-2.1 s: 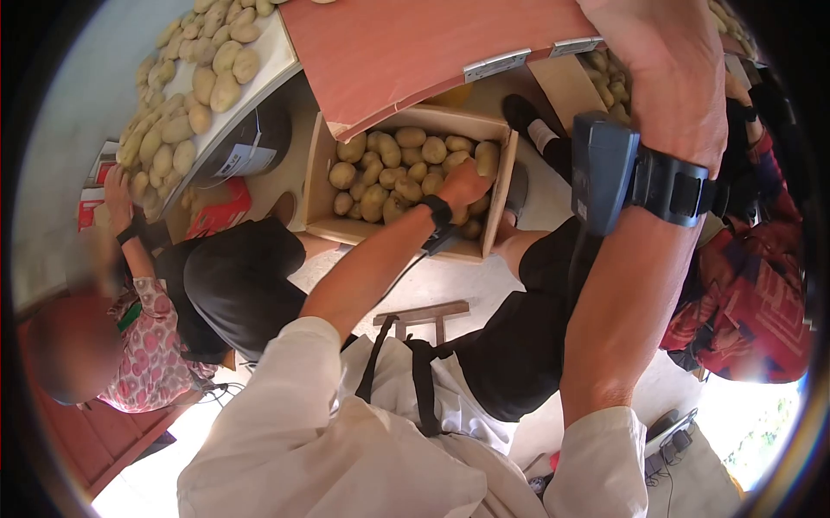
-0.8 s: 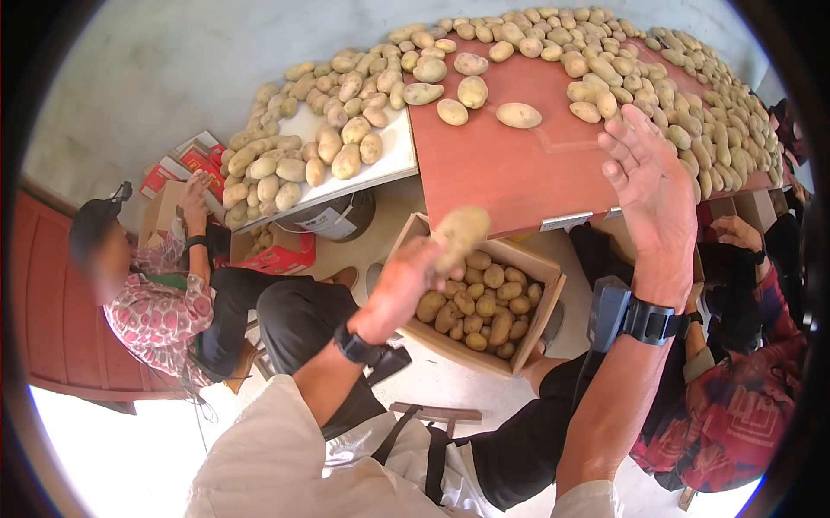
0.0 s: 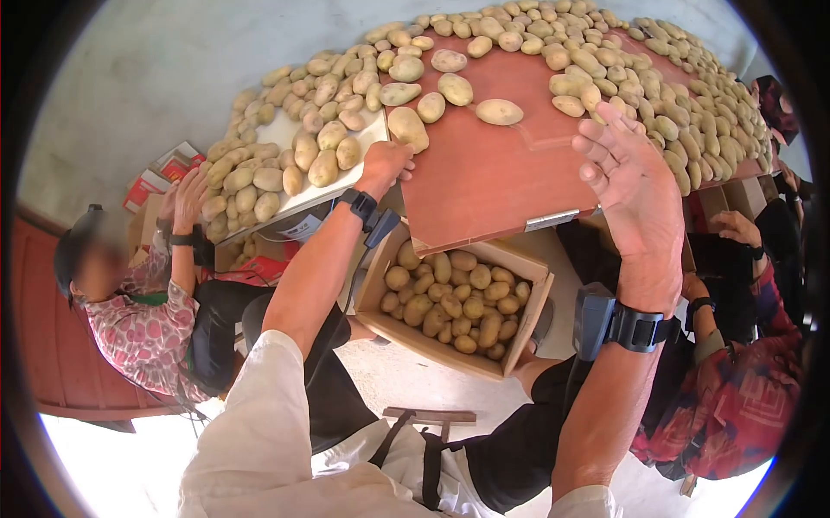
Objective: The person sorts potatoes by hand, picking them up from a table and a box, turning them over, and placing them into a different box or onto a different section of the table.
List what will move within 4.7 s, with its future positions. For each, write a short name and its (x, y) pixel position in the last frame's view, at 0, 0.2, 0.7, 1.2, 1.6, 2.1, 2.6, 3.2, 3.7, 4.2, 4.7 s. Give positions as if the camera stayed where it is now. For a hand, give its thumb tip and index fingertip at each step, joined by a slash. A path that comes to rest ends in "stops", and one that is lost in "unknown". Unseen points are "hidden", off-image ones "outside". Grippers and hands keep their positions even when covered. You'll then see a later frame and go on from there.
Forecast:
oblong pinkish potato: hidden hidden (492, 329) (492, 329) (492, 329) (492, 329) (498, 317) (513, 291) (459, 107) (463, 118) (463, 118)
left hand: (412, 149)/(410, 158) (417, 133)/(420, 143) (421, 141)/(423, 148) (414, 242)/(417, 248) (430, 317)/(430, 310) (487, 339)/(495, 316) (489, 347)/(502, 319) (513, 321)/(514, 257) (461, 144)/(438, 113) (424, 199)/(410, 168) (391, 198)/(387, 175)
right hand: (624, 129)/(600, 111) (626, 130)/(599, 111) (656, 143)/(620, 115) (650, 137)/(619, 127) (669, 142)/(646, 129) (677, 163)/(654, 143) (680, 140)/(645, 118) (664, 144)/(632, 116) (665, 147)/(639, 122) (646, 160)/(616, 141) (487, 312)/(489, 303)

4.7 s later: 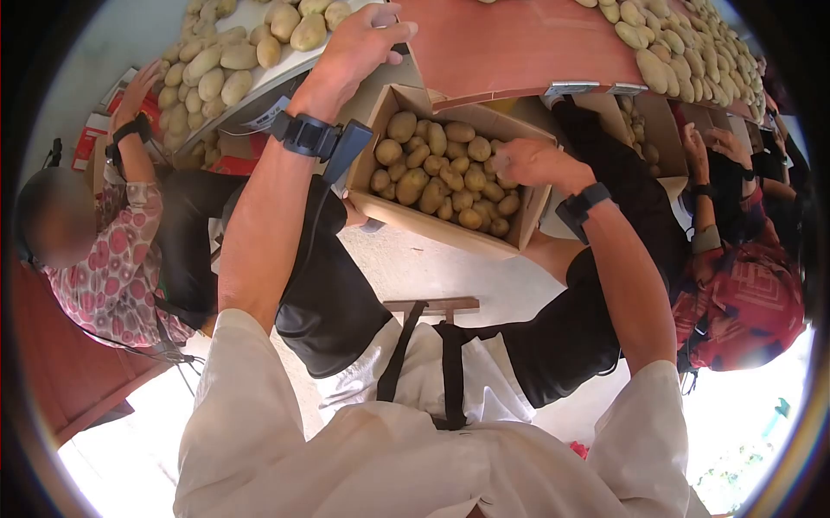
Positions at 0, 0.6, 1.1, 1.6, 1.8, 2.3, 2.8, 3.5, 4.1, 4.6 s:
yellow potato with dark spot: hidden hidden hidden hidden hidden hidden hidden (332, 59) outside outside
small tan potato: hidden hidden hidden hidden hidden hidden hidden (322, 19) outside outside
left hand: (410, 27)/(398, 17) outside (327, 8)/outside (330, 14)/(347, 7) (340, 17)/(356, 8) (342, 11)/(361, 4) (278, 5)/outside (241, 18)/(263, 5) stops
right hand: (500, 170)/(499, 164) (451, 188)/(452, 167) (448, 191)/(455, 164) (447, 192)/(459, 173) (447, 197)/(459, 173) (463, 193)/(469, 195) (448, 190)/(457, 198) (418, 34)/(399, 42) outside outside/(439, 6)

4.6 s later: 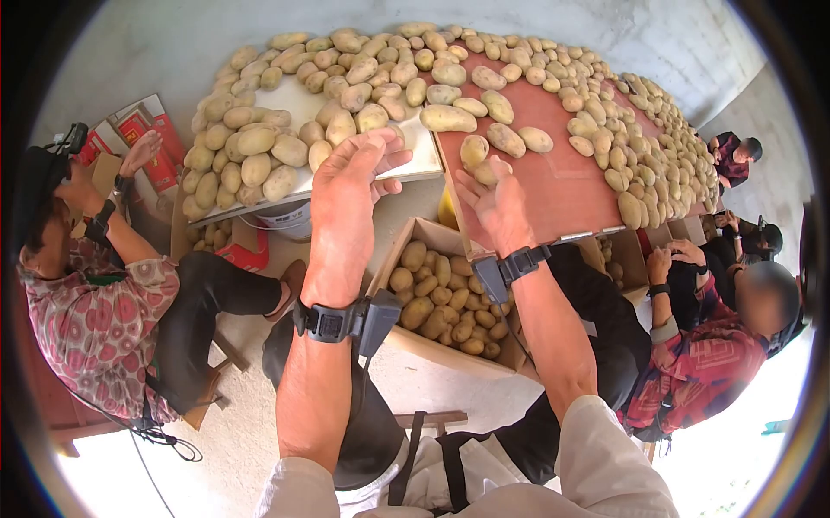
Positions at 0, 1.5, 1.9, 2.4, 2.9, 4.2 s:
small tan potato: (485, 172) (423, 136) stops
left hand: (373, 141)/(391, 136) (373, 137)/(392, 136) (372, 131)/(387, 124) (391, 145)/(403, 137) (420, 144)/(420, 136) (395, 145)/(411, 147)
right hand: (495, 160)/(485, 162) (440, 145)/(435, 143) (446, 187)/(442, 183) (467, 322)/(468, 314) (410, 259)/(420, 248) (397, 291)/(401, 268)

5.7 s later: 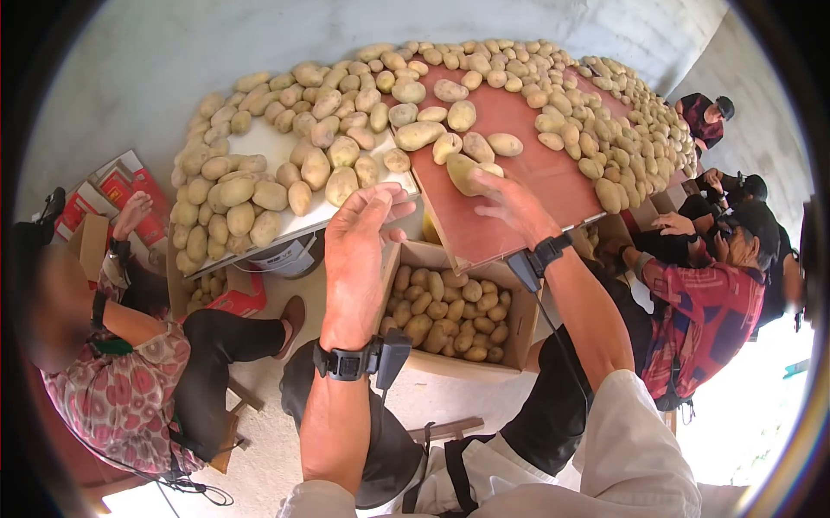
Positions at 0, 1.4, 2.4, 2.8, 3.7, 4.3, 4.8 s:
small round potato: (490, 172) (496, 203) (542, 143) stops
oval pinkish-brown potato: hidden hidden hidden hidden hidden (467, 325) (571, 170)
left hand: (381, 195)/(397, 190) (465, 193)/(461, 195) (462, 194)/(460, 195) (439, 197)/(446, 195) (448, 189)/(458, 185) (446, 187)/(452, 185) (449, 182)/(455, 182)
right hand: (480, 173)/(476, 169) (500, 181)/(494, 191) (557, 193)/(540, 193) (531, 273)/(523, 279) (443, 339)/(443, 328) (471, 331)/(467, 308) (569, 184)/(575, 168)

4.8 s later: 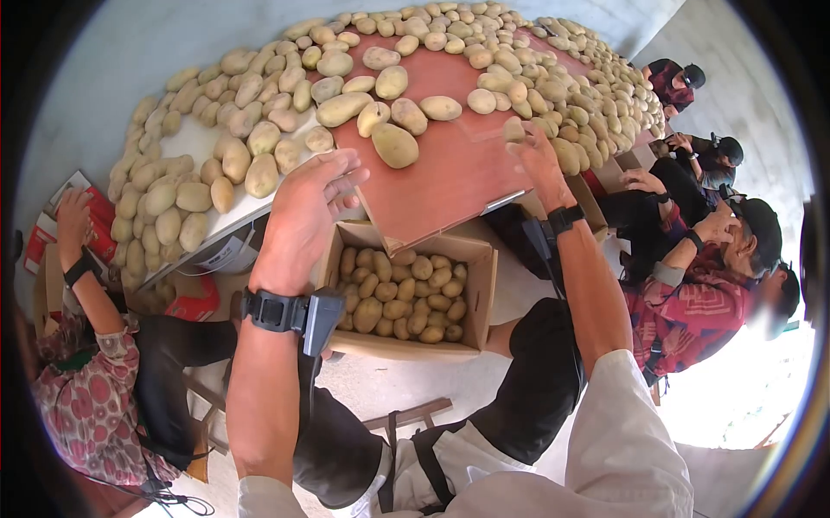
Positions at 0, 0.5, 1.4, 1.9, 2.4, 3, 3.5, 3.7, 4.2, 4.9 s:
golden oval potato: hidden hidden hidden hidden hidden (430, 287) (408, 195) (388, 192) (354, 146) (345, 145)
pale oval potato: hidden hidden hidden hidden hidden (409, 256) (430, 157) (434, 161) (432, 164) (436, 177)
left hand: (337, 157)/(353, 155) (348, 149)/(361, 152) (345, 147)/(359, 149) (343, 142)/(359, 145) (316, 141)/(333, 143) (326, 150)/(339, 149) (398, 170)/(422, 173) (384, 179)/(396, 180) (347, 145)/(346, 154) (334, 139)/(339, 153)
right hand: (510, 144)/(519, 127) (513, 169)/(518, 159) (430, 328)/(426, 312) (422, 328)/(409, 310) (419, 337)/(414, 316) (416, 279)/(397, 262) (416, 165)/(422, 146) (430, 155)/(427, 154) (437, 144)/(425, 159) (441, 151)/(428, 173)

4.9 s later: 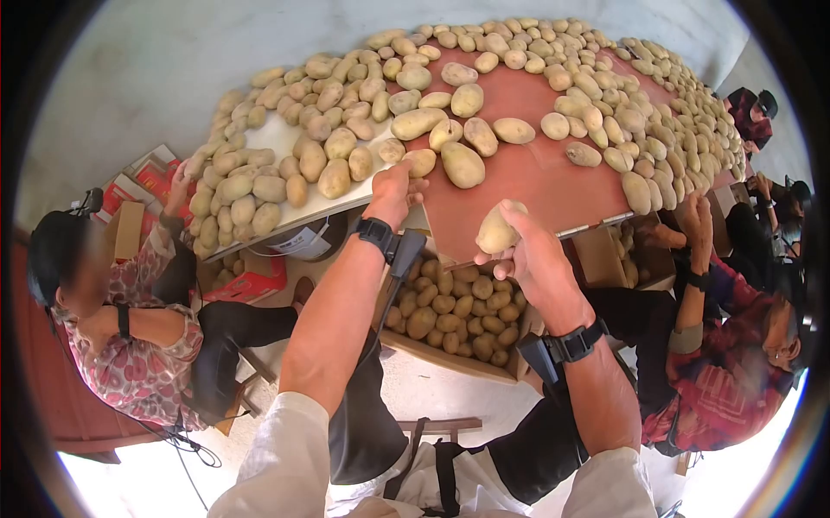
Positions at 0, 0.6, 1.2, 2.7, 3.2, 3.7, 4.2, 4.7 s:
large pear-shaped greenish potato: (462, 164) (462, 164) (462, 164) (430, 153) (425, 155) stops
golden oval potato: (419, 162) (418, 156) (406, 146) stops
pale oval potato: (499, 227) (499, 233) (490, 233) (503, 224) (543, 229) (508, 230) (450, 189) (437, 194)
left hand: (407, 158)/(412, 169) (423, 167)/(394, 166) (415, 169)/(397, 169) (439, 174)/(441, 146) (471, 185)/(468, 155) (459, 265)/(455, 234) (419, 241)/(411, 215) (392, 223)/(378, 204)
right hand: (508, 203)/(493, 218) (510, 210)/(493, 224) (492, 218)/(484, 227) (503, 209)/(496, 215) (537, 218)/(534, 224) (505, 221)/(501, 226) (447, 183)/(449, 180) (435, 189)/(441, 186)

